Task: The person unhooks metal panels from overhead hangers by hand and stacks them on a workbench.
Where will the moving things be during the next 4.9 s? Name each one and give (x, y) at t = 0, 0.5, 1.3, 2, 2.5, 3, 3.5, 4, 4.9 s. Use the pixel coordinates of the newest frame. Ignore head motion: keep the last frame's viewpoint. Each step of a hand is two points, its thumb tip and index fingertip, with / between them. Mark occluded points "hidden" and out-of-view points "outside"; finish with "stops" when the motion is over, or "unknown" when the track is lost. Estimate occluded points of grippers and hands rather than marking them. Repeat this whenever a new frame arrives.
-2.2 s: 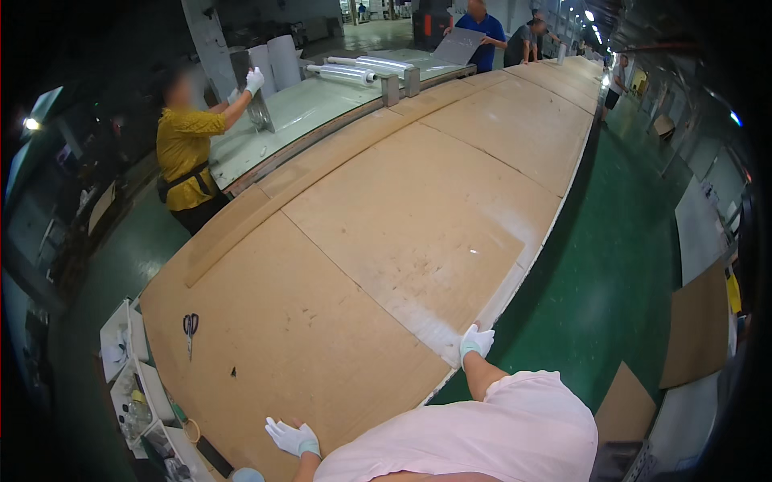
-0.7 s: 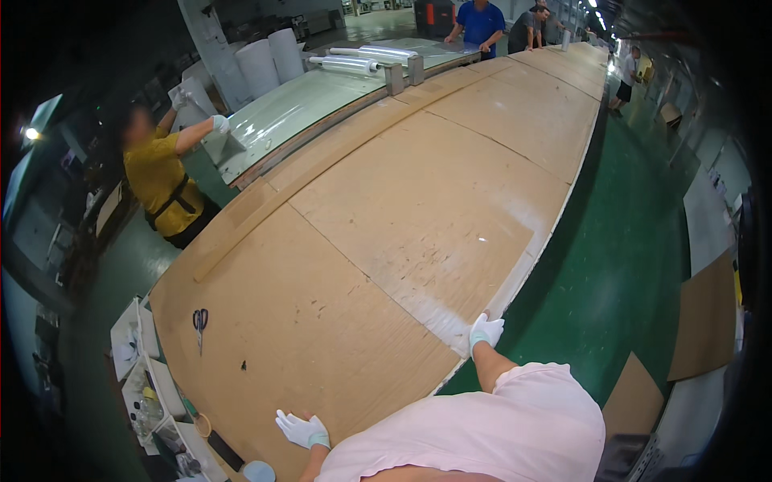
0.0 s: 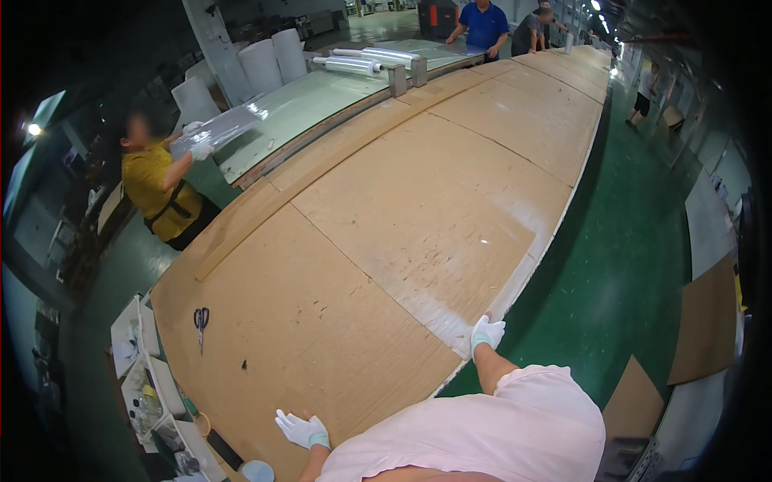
left hand: (305, 415)/(289, 415) (305, 415)/(288, 414) (305, 417)/(288, 416) (310, 415)/(288, 412) (375, 479)/(370, 480) outside unknown
right hand: (488, 313)/(497, 323) (488, 313)/(497, 323) (486, 315)/(495, 324) (349, 330)/(359, 321) (343, 377)/(349, 369) (361, 415)/(366, 408) outside (634, 476)/(633, 476) unknown

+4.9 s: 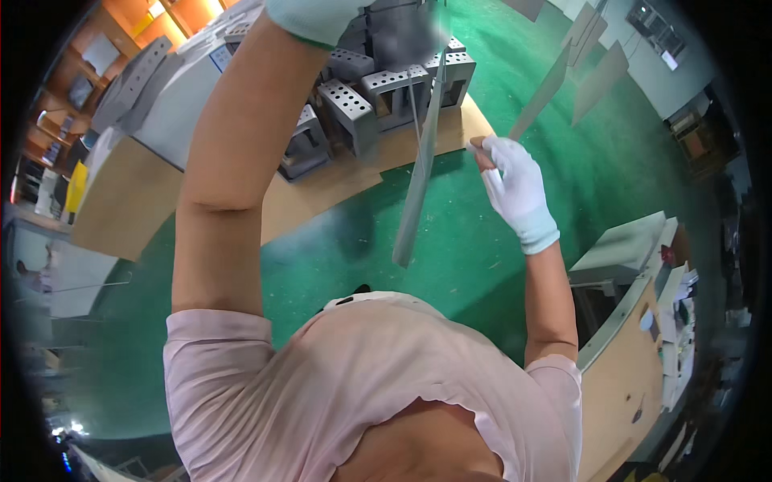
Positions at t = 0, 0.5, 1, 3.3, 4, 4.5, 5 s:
gray metal panel: (421, 175) (325, 188) (316, 222) (573, 473) (590, 472) stops
right hand: (481, 157)/(479, 148) (356, 147)/(343, 131) (359, 178)/(352, 171) outside outside (526, 419)/(522, 414) (555, 359)/(547, 360)

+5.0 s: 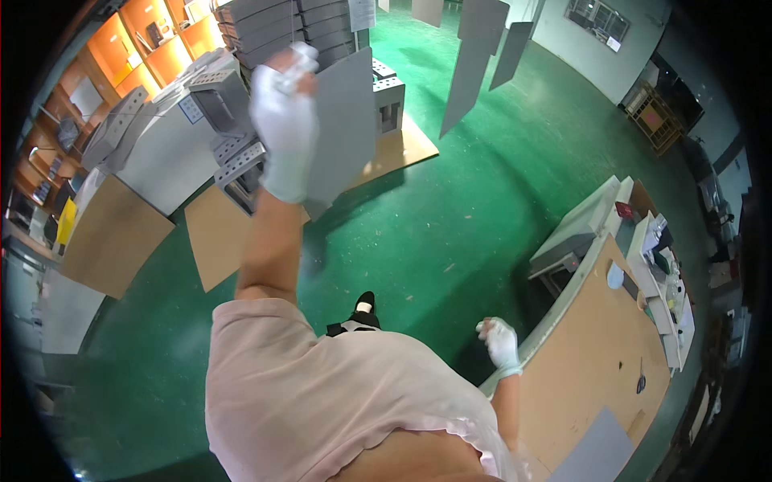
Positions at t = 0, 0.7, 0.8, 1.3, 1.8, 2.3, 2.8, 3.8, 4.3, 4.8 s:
gray metal panel: (338, 130) (321, 136) (316, 146) (320, 167) (431, 176) (595, 246) (647, 394) (615, 470) (624, 387) (624, 387)
left hand: (309, 66)/(301, 54) outside outside outside (346, 136)/(351, 138) (538, 246)/(555, 271) (607, 314)/(604, 312) (604, 427)/(609, 422) (570, 337)/(574, 340) outside
right hand: (488, 322)/(483, 327) (329, 110)/(318, 105) (335, 115)/(327, 116) (355, 125)/(357, 122) (463, 170)/(472, 176) (559, 367)/(581, 352) (566, 448)/(569, 450) outside (546, 461)/(548, 459) (582, 269)/(575, 268)

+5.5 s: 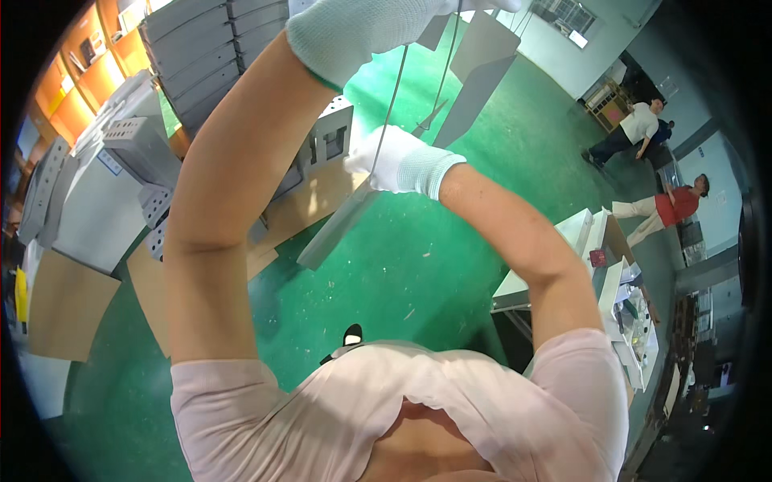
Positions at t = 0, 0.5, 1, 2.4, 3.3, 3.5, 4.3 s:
gray metal panel: (359, 200) (375, 260) (415, 276) outside (591, 473) stops
left hand: outside outside (362, 22)/outside (577, 441)/(580, 440) (556, 411)/(553, 411) (591, 360)/(592, 356) outside
right hand: (379, 174)/(362, 164) (431, 209)/(425, 207) (460, 277)/(457, 278) outside (512, 461)/(510, 458) (529, 430)/(523, 429) (524, 205)/(523, 200)

